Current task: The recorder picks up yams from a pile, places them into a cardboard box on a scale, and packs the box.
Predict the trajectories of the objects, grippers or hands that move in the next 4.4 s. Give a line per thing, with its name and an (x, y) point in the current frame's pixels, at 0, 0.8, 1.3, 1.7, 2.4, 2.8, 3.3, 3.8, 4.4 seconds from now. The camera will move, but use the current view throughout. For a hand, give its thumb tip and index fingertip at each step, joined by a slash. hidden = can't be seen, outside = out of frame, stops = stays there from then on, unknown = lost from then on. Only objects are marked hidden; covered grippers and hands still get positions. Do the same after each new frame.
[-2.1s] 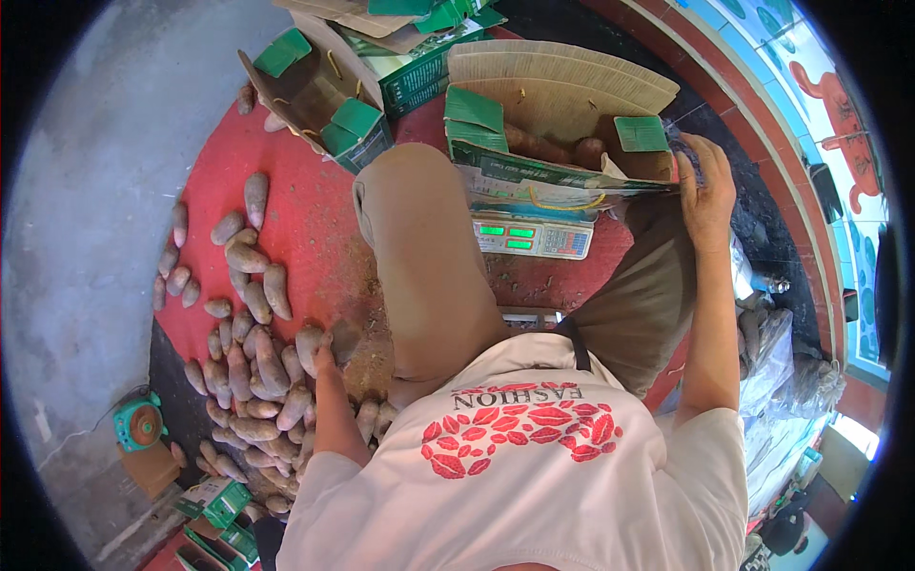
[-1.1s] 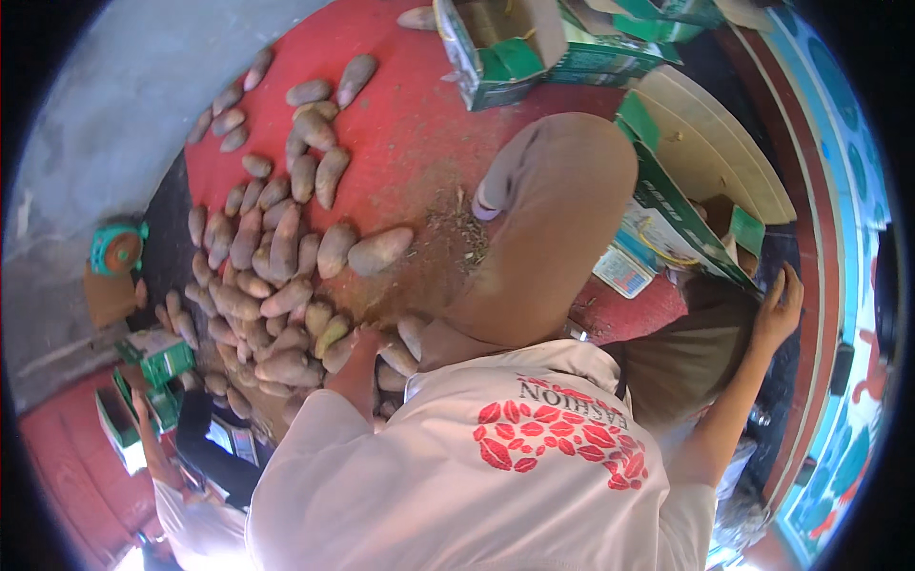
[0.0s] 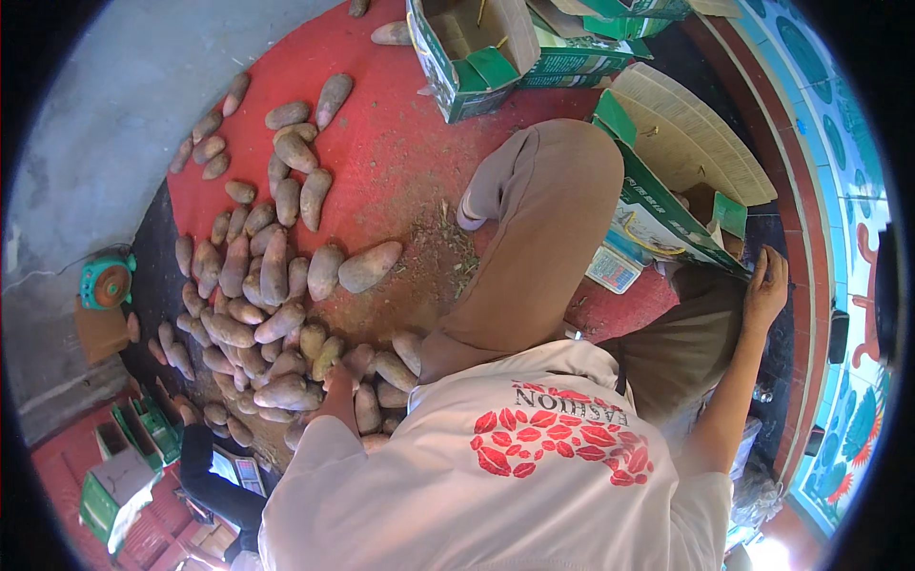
long brown yam: (356, 363) (370, 296) (366, 286) (360, 285) (404, 75) (645, 129) (661, 171) stops
left hand: (357, 388)/(338, 362) (375, 306)/(355, 289) (387, 288)/(367, 279) (385, 281)/(371, 274) (413, 112)/(373, 74) (673, 153)/(681, 102) (645, 116)/(650, 88) (620, 87)/(611, 70) (655, 129)/(645, 114)

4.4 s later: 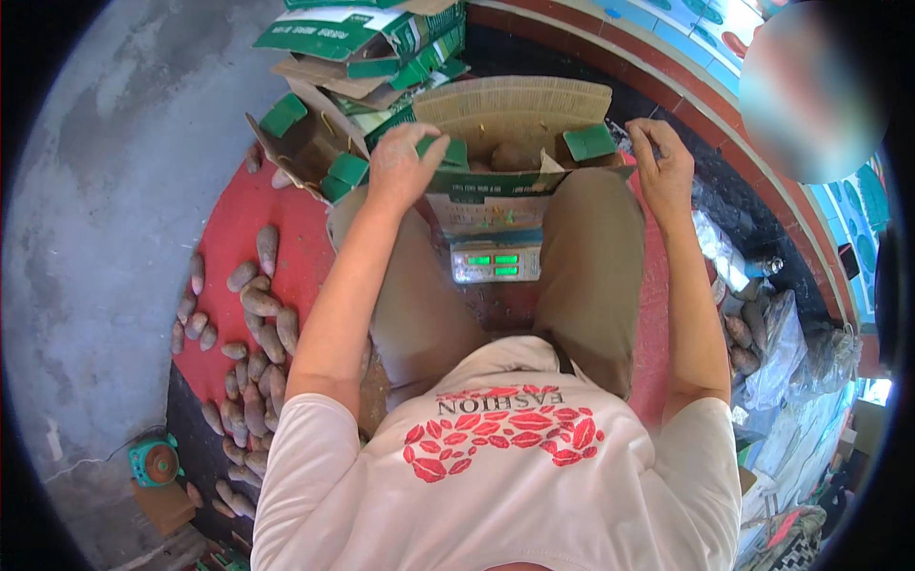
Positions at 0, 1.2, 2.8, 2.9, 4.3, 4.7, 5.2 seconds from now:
green cardboard box with torn flap: (512, 157) (522, 170) (683, 357) stops
green cardboard box with yellow handles: (307, 146) (307, 146) (307, 146) (307, 146) (307, 146) (320, 156) (306, 172)
left hand: (447, 142)/(435, 137) (440, 179)/(434, 171) (443, 136)/(445, 126) (394, 151)/(394, 143) (318, 299)/(310, 304) (328, 197)/(299, 199) (300, 228)/(299, 232)
right hand: (639, 132)/(638, 125) (554, 129)/(552, 127) (687, 275)/(695, 271) (654, 265)/(662, 262) (690, 299)/(692, 301) (675, 239)/(677, 236) (678, 193)/(679, 193)

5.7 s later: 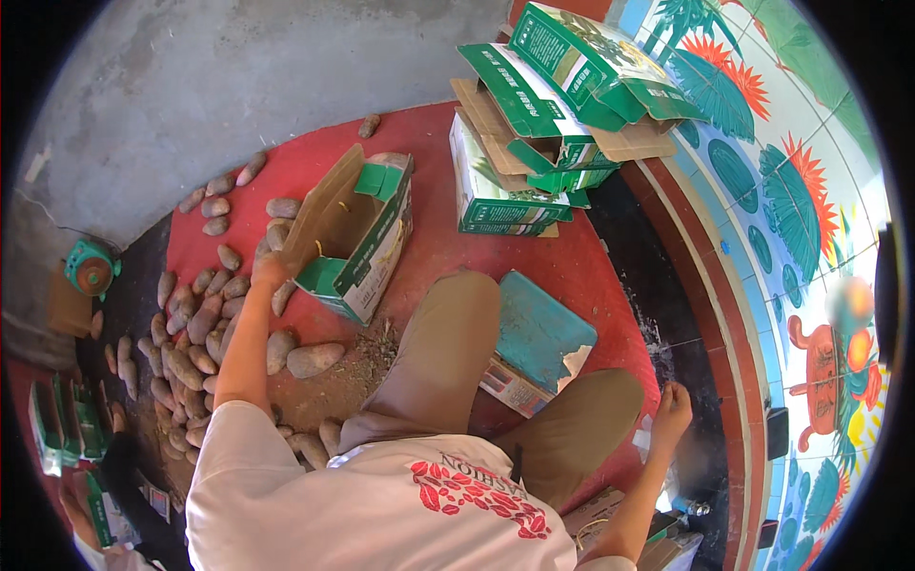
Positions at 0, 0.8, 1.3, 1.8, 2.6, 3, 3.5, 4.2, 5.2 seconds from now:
green cardboard box with yellow handles: (347, 236) (345, 240) (311, 143) (599, 280) (554, 311) (562, 313) (575, 318) (583, 313) (582, 308)
left hand: (295, 261)/(288, 261) (281, 258)/(278, 238) (167, 204)/(162, 182) (553, 149)/(560, 143) (521, 239)/(509, 218) (505, 242)/(492, 234) (529, 277)/(529, 267) (375, 275)/(373, 273) (339, 440)/(335, 421)
right hand: (673, 389)/(672, 388) (653, 375)/(656, 370) (627, 319)/(630, 308) (706, 364)/(696, 344) (666, 355)/(666, 345) (659, 358)/(649, 356) (640, 355)/(634, 358) (607, 383)/(618, 367) (624, 370)/(630, 360)

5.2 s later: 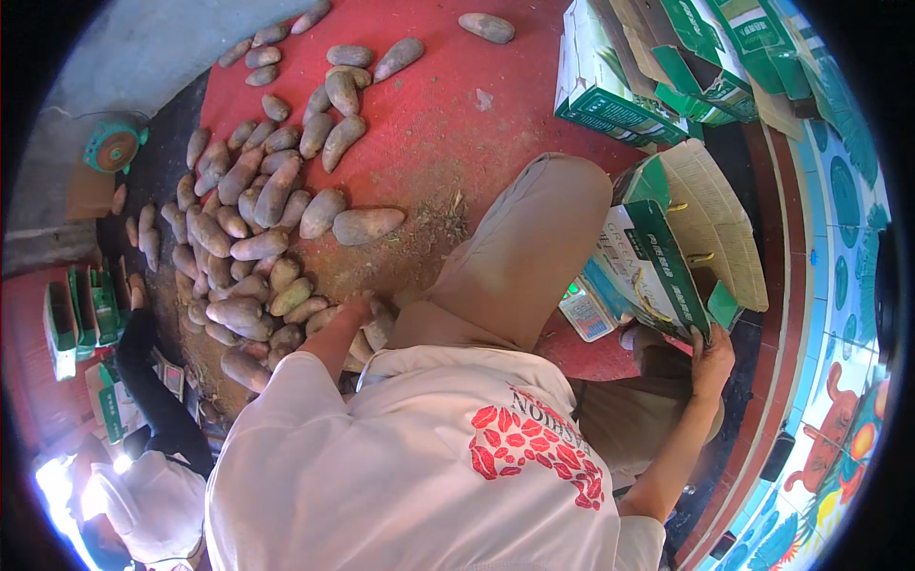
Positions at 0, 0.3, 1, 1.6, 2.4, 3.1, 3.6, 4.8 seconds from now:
large thick brown yam: (379, 323) (385, 329) (389, 331) (387, 272) (517, 120) (702, 237) (662, 248) hidden
left hand: (374, 316)/(372, 294) (381, 326)/(389, 305) (385, 317)/(387, 312) (388, 294)/(383, 273) (504, 118)/(497, 120) (692, 253)/(688, 200) (655, 266)/(654, 227) (372, 266)/(371, 251)
right hand: (702, 329)/(710, 322) (701, 328)/(709, 325) (703, 324)/(711, 322) (697, 323)/(705, 321) (689, 314)/(693, 316) (688, 315)/(689, 314) (681, 311)/(688, 313) (688, 313)/(696, 312)

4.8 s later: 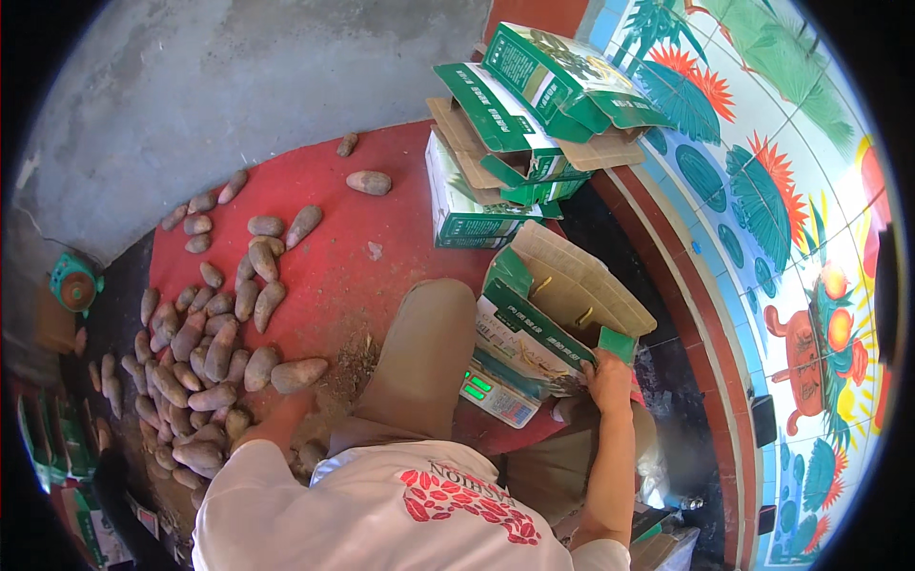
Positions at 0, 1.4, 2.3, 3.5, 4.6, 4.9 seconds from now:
oblong brown yam: hidden (305, 489) (404, 253) hidden hidden hidden
left hand: (314, 410)/(311, 398) (297, 485)/(294, 482) (397, 269)/(383, 243) (355, 307)/(355, 294) (304, 388)/(297, 362) (306, 396)/(300, 380)
right hand: (586, 363)/(594, 358) (597, 359)/(607, 347) (583, 367)/(590, 361) (583, 359)/(589, 356) (602, 375)/(609, 366) (602, 372)/(611, 364)

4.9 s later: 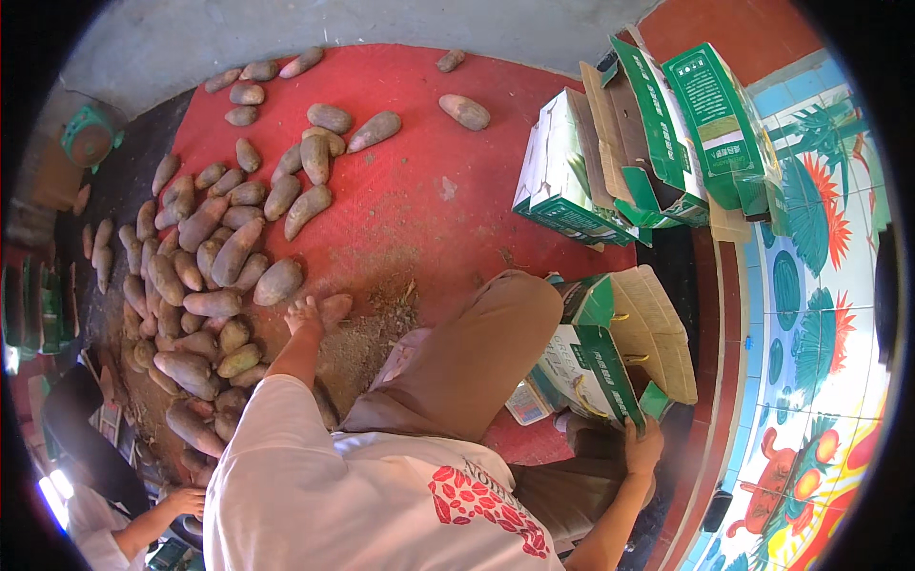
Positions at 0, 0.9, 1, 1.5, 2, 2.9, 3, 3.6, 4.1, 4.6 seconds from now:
plump yam with pink tip: (326, 310) (340, 352) (339, 353) (351, 313) (600, 276) hidden hidden hidden hidden hidden
left hand: (316, 319)/(313, 300) (356, 355)/(342, 345) (357, 354)/(344, 346) (364, 311)/(353, 305) (602, 292)/(594, 245) (625, 344)/(638, 330) (624, 342)/(636, 328) (291, 323)/(287, 318) (288, 403)/(285, 390) (284, 402)/(277, 394)
right hand: (632, 421)/(641, 415) (631, 418)/(639, 412) (631, 418)/(639, 412) (627, 418)/(635, 412) (621, 413)/(628, 406) (620, 408)/(624, 404) (620, 409)/(625, 404) (622, 397)/(627, 392) (631, 402)/(636, 394) (635, 400)/(639, 394)

